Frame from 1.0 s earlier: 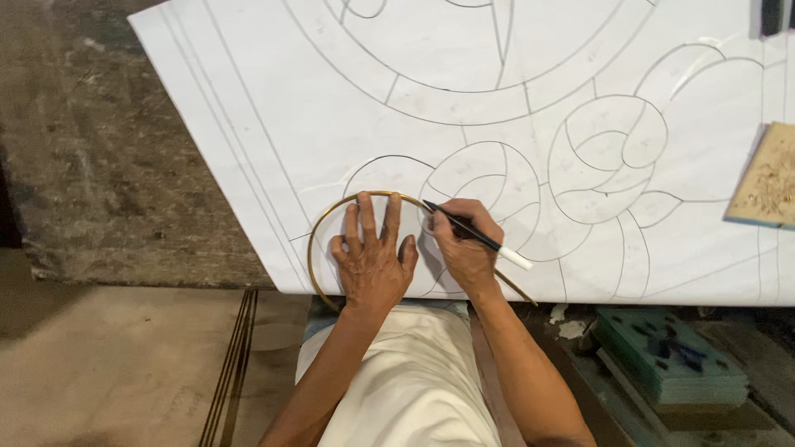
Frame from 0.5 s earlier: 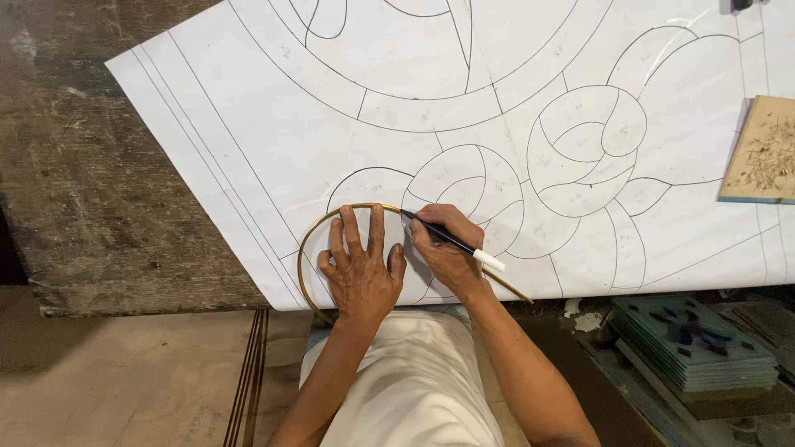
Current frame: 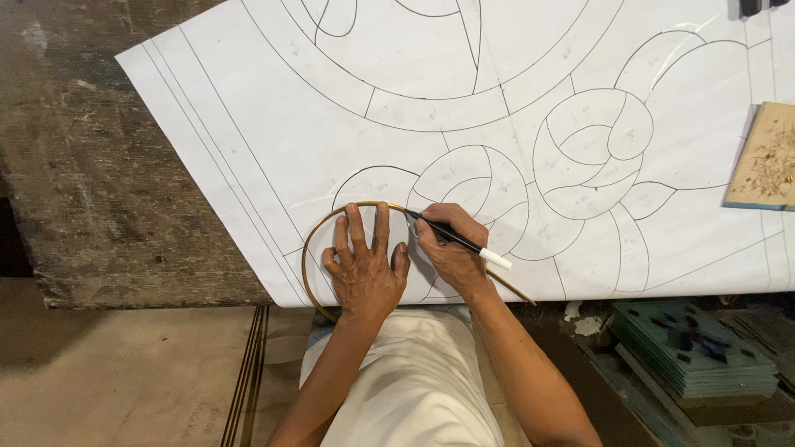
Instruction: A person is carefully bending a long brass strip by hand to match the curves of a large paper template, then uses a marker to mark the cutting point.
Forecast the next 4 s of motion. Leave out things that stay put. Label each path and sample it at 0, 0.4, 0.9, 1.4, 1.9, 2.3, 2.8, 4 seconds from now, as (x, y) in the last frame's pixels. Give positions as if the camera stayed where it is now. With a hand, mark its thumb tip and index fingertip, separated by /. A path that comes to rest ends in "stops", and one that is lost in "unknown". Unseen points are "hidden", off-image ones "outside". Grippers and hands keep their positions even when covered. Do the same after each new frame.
curved brass strip: (364, 204) (362, 202) (361, 203) (363, 203) (361, 202) (359, 203) (348, 210) (351, 171)
black marker with white cap: (457, 238) (458, 238) (458, 240) (458, 241) (456, 238) (460, 238) (510, 308) (527, 228)
left hand: (401, 248)/(385, 210) (401, 247)/(386, 209) (402, 247)/(386, 209) (402, 247)/(386, 209) (401, 248)/(385, 210) (400, 249)/(383, 211) (392, 254)/(365, 210) (261, 228)/(230, 195)
right hand: (423, 224)/(426, 222) (420, 224)/(424, 223) (421, 224)/(424, 223) (420, 225)/(423, 224) (421, 223)/(424, 222) (423, 224)/(427, 223) (493, 286)/(509, 272) (517, 215)/(517, 214)

